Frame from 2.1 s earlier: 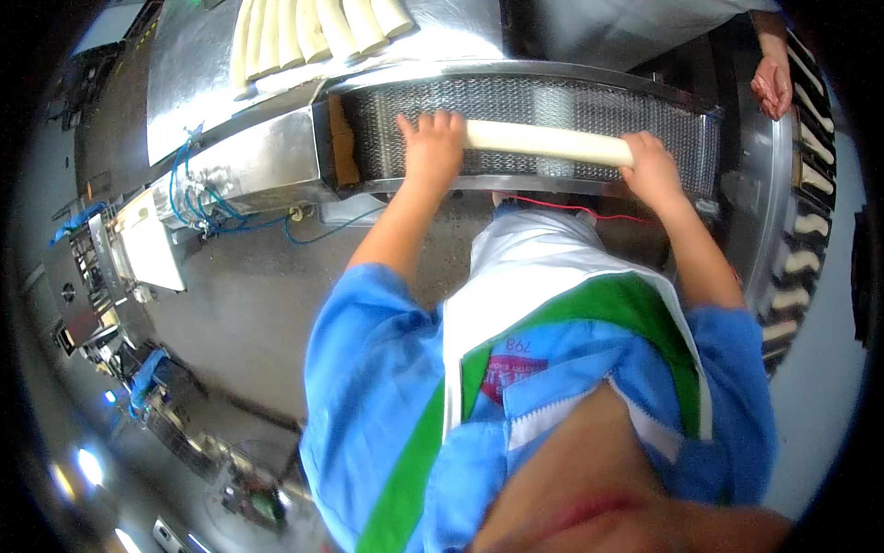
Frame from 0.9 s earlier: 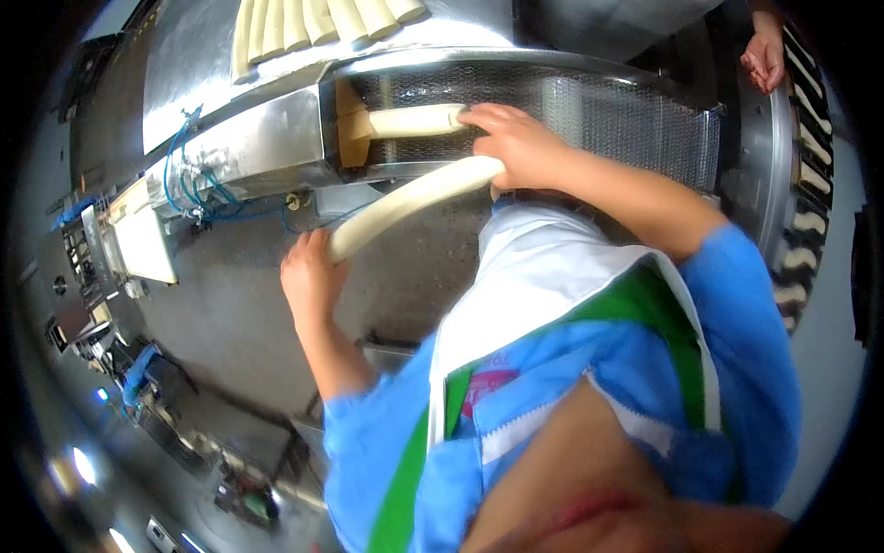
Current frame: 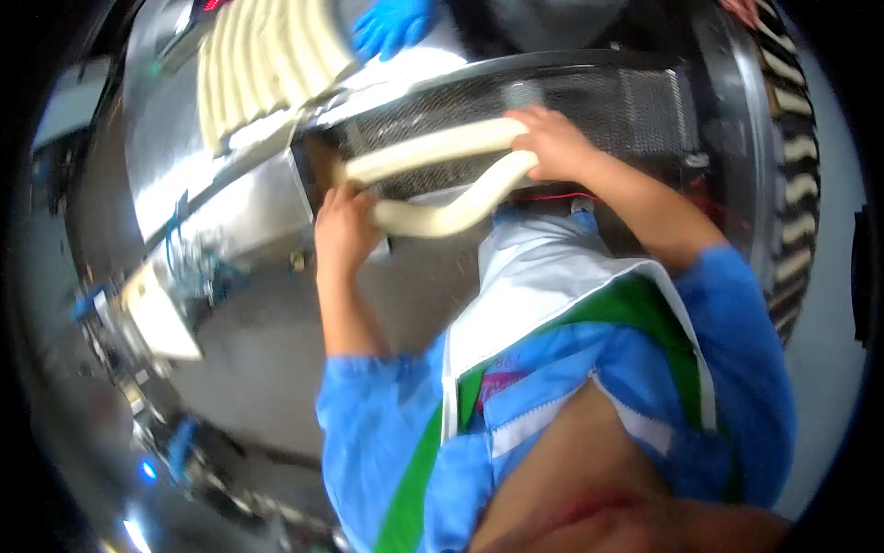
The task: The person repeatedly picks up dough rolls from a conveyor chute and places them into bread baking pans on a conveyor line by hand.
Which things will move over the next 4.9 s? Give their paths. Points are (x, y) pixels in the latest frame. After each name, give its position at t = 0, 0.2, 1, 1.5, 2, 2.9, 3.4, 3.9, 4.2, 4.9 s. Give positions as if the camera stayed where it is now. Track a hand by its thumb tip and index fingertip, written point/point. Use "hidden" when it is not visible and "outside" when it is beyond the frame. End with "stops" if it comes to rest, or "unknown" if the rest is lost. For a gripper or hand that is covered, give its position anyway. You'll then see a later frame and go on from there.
pale dough roll: (453, 217) (447, 213) (572, 252) (694, 413) (734, 392) (745, 331) (741, 332) hidden hidden hidden
pale dough roll: (431, 148) (461, 144) (643, 292) (708, 433) (739, 400) (773, 325) stops
pale dough roll: hidden hidden hidden hidden hidden hidden hidden hidden (555, 436) (541, 412)
left hand: (371, 223)/(375, 203) (371, 210)/(371, 184) (622, 307)/(638, 288) (746, 452)/(748, 453) (766, 422)/(764, 426) (723, 414)/(732, 410) (724, 406)/(731, 403) (616, 436)/(622, 431) (575, 435)/(575, 432) (539, 444)/(533, 441)
right hand: (534, 172)/(518, 153) (537, 172)/(529, 152) (692, 451)/(702, 433) (687, 515)/(695, 511) (718, 454)/(716, 454) (704, 447)/(709, 445) (695, 447)/(704, 443) (708, 437)/(713, 435) (679, 422)/(684, 417) (570, 388)/(559, 380)

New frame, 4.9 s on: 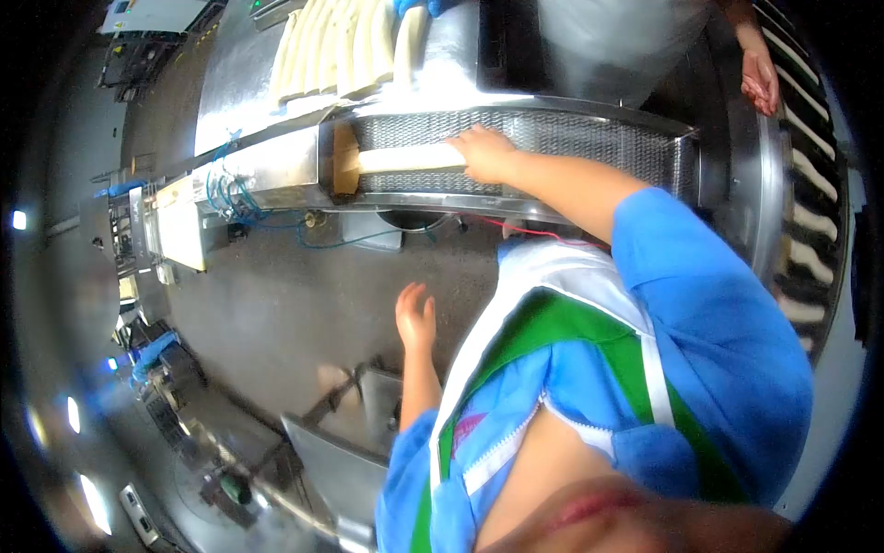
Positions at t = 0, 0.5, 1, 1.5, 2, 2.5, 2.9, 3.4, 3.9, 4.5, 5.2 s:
pale dough roll: (412, 158) (439, 183) (699, 321) (754, 405) (733, 432) (733, 432) (733, 432) (733, 432) (733, 432) hidden hidden
left hand: (430, 301)/(422, 288) (395, 187)/(390, 156) (609, 229)/(630, 209) (739, 412)/(756, 406) (684, 371)/(696, 364) (547, 254)/(541, 228) (734, 275)/(746, 250) (782, 412)/(794, 385) (758, 395)/(778, 374) (461, 356)/(453, 335) (379, 287)/(381, 266)
right hand: (467, 164)/(449, 142) (478, 213)/(479, 197) (716, 370)/(727, 352) (769, 401)/(776, 392) (739, 389)/(747, 383) (677, 469)/(683, 471) (607, 513)/(613, 517) outside outside (613, 516)/(614, 514) (525, 372)/(523, 352)

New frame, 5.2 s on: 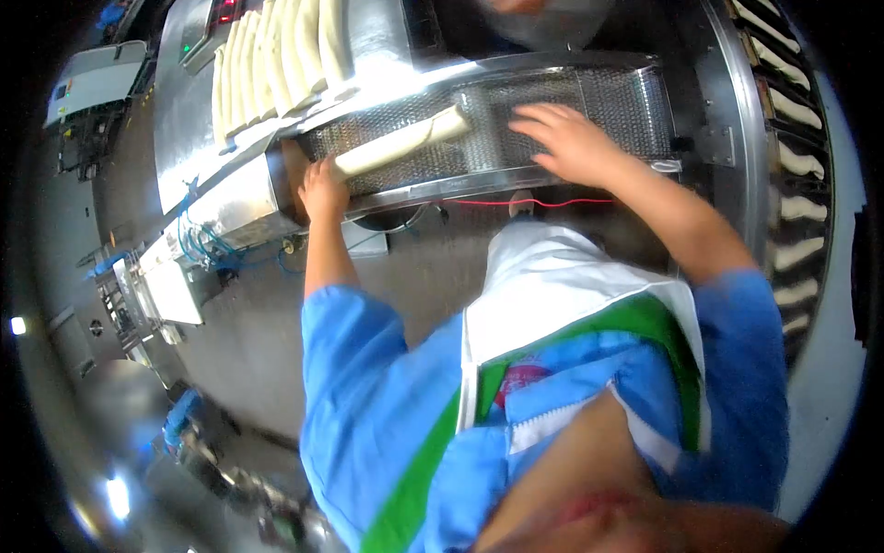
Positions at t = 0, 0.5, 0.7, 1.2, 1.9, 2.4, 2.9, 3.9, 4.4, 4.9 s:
pale dough roll: (398, 144) (418, 141) (440, 145) (489, 140) (364, 202) (349, 198) (386, 173) (651, 300) (754, 426) (761, 407)
pale dough roll: hidden hidden hidden (319, 163) (319, 163) (333, 161) (361, 150) (693, 317) (750, 447) (757, 422)
left hand: (338, 181)/(330, 156) (350, 183)/(338, 161) (362, 189)/(354, 167) (415, 183)/(400, 161) (303, 248)/(299, 238) (291, 249)/(285, 238) (321, 215)/(317, 201) (611, 230)/(622, 214) (790, 409)/(793, 420) (686, 291)/(701, 278)
right hand: (543, 156)/(521, 124) (500, 135)/(493, 118) (520, 144)/(520, 124) (579, 142)/(570, 120) (452, 165)/(435, 150) (428, 161)/(413, 145) (482, 151)/(466, 133) (654, 350)/(667, 334) (720, 437)/(718, 436) (739, 403)/(745, 405)

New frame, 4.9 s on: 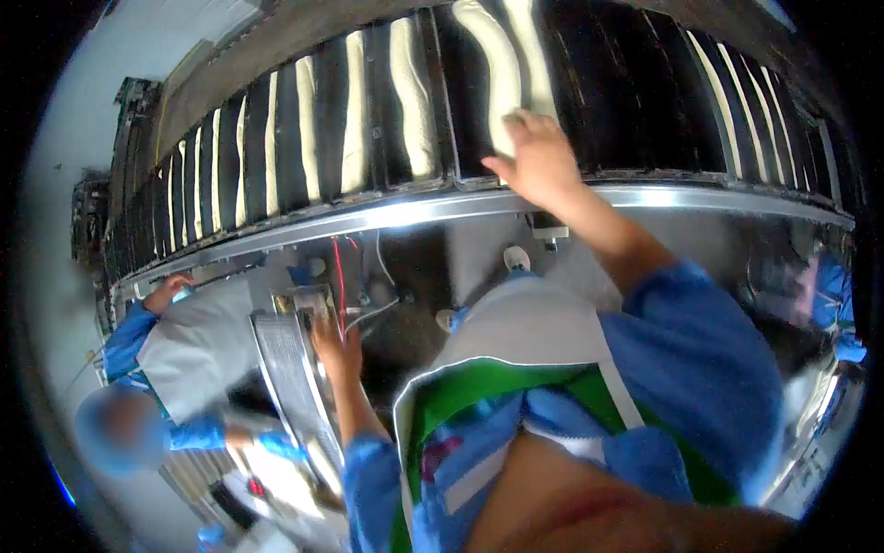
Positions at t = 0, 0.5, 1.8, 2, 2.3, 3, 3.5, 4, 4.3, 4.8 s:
pale dough roll: (500, 76) (472, 75) hidden hidden hidden hidden hidden hidden hidden hidden
pale dough roll: hidden hidden (340, 454) (342, 451) (341, 444) (329, 435) (323, 419) (309, 405) (274, 343) (282, 154)
left hand: (353, 326)/(337, 312) (382, 377)/(367, 369) (348, 465)/(332, 462) (351, 468)/(336, 463) (349, 473)/(336, 465) (348, 465)/(334, 462) (349, 458)/(339, 455) (343, 445)/(337, 446) (292, 402)/(287, 392) (276, 289)/(261, 280)
right hand: (493, 157)/(506, 122) (477, 142)/(471, 107) (299, 292)/(284, 288) (289, 372)/(281, 374) (313, 420)/(307, 423) (325, 407)/(315, 406) (318, 382)/(305, 383) (300, 378)/(288, 371) (266, 289)/(256, 270) (278, 161)/(273, 158)

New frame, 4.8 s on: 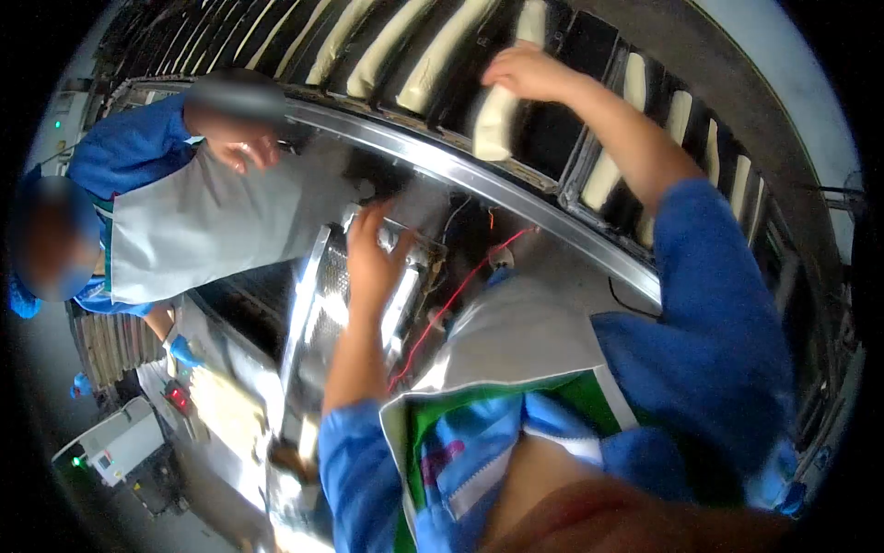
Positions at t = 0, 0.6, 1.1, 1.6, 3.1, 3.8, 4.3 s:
pale dough roll: (508, 86) (508, 86) (516, 116) hidden hidden hidden hidden
pale dough roll: (307, 440) (307, 440) (307, 440) (307, 440) (372, 458) (390, 434) (656, 355)
pale dough roll: hidden hidden hidden hidden (349, 465) (384, 447) (696, 358)
left hand: (408, 232)/(388, 207) (382, 408)/(370, 404) (429, 460)/(416, 454) (414, 443)/(404, 441) (356, 491)/(343, 484) (369, 461)/(349, 452) (673, 376)/(689, 373)
right hand: (498, 89)/(490, 80) (500, 138)/(463, 117) (504, 146)/(498, 120) (489, 207)/(491, 173) (393, 440)/(378, 436) (435, 437)/(422, 428) (653, 411)/(671, 395)

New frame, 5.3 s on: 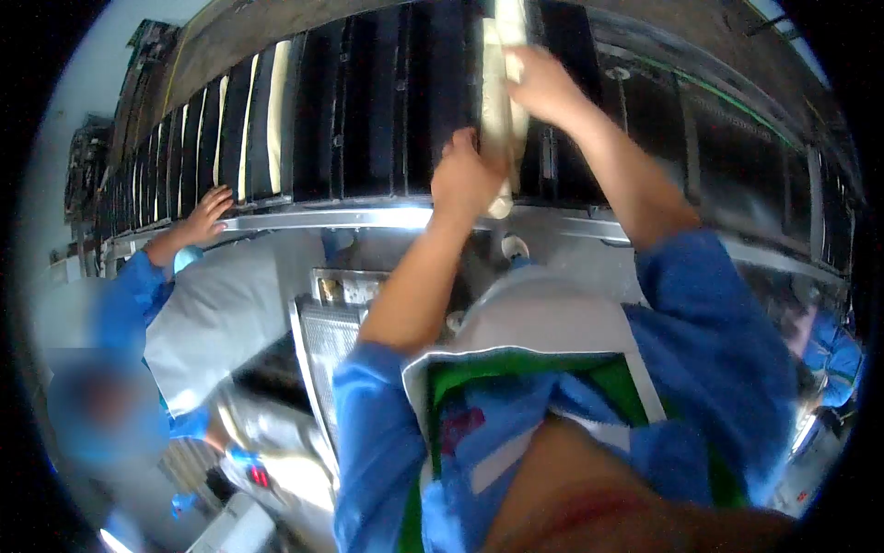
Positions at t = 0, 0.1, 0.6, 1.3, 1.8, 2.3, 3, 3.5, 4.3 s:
pale dough roll: (495, 113) (500, 100) (590, 217) (458, 98) (437, 141) stops
pale dough roll: (515, 62) (515, 62) (515, 62) (530, 115) (497, 135) stops
pale dough roll: hidden hidden hidden hidden (349, 493) (349, 493) (347, 472) (436, 331) (574, 156)
left hand: (505, 167)/(468, 130) (512, 184)/(476, 143) (609, 332)/(606, 231) (463, 215)/(464, 183) (362, 434)/(342, 430) (375, 493)/(360, 492) (362, 495)/(351, 491) (410, 373)/(392, 346) (356, 372)/(350, 357)
right hand: (502, 76)/(504, 49) (496, 39)/(497, 12) (586, 91)/(565, 90) (507, 68)/(511, 36) (475, 92)/(466, 68) (333, 407)/(323, 407) (352, 447)/(348, 446) (522, 172)/(524, 122) (560, 155)/(564, 121)

